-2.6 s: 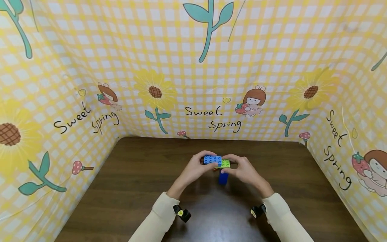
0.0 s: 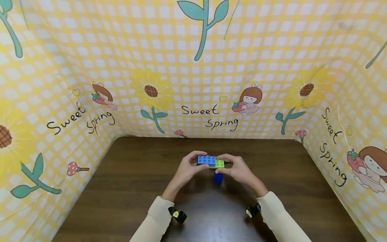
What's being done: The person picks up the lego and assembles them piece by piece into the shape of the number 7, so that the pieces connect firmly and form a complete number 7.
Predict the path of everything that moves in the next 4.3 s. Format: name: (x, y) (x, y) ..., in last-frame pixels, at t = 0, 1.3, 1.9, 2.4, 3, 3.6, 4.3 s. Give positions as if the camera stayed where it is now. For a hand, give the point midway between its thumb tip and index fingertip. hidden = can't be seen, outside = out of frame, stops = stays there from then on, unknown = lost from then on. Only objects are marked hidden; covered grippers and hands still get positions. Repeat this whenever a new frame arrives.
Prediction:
light blue lego brick: (207, 160) (199, 163) (201, 162) stops
left hand: (202, 159) (193, 162) stops

